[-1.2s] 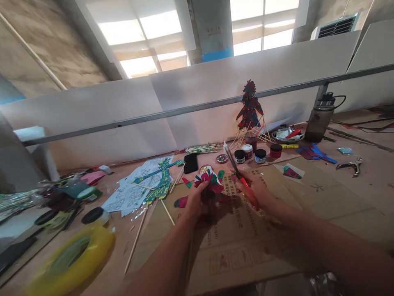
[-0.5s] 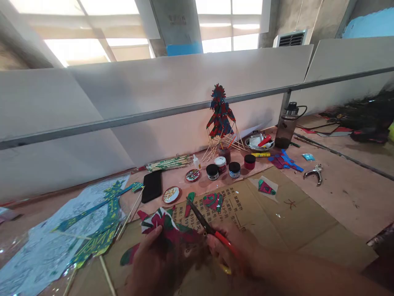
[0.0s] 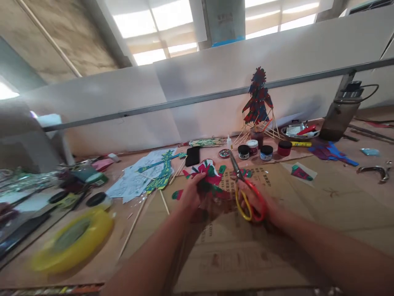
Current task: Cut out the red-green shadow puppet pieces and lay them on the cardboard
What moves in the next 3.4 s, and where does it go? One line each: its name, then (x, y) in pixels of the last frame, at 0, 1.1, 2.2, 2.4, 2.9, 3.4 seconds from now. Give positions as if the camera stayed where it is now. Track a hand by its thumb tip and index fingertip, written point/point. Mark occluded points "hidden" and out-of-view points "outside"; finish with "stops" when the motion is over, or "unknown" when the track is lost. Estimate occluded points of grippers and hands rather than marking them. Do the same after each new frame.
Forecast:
scissors with red and yellow handles: (240, 178) (246, 174) (238, 188) stops
red-green flower-shaped puppet piece: (207, 174) (227, 182) (201, 169) stops
left hand: (207, 174)/(204, 173) (232, 188)/(227, 184) (210, 173)/(204, 173) (209, 171)/(204, 172) (212, 174)/(206, 174) (212, 175)/(206, 174)
right hand: (234, 181)/(239, 195) (234, 182)/(236, 174) (229, 193)/(230, 193) (229, 192)/(230, 192) (232, 191)/(230, 191) (230, 195)/(230, 190)

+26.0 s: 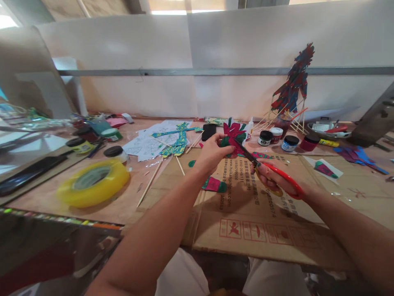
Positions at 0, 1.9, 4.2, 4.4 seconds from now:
red-green flower-shaped puppet piece: (233, 136) (229, 141) (230, 145) (229, 145)
left hand: (236, 149)/(229, 139) (242, 148)/(235, 143) (245, 146)/(238, 147) (246, 146)/(239, 146)

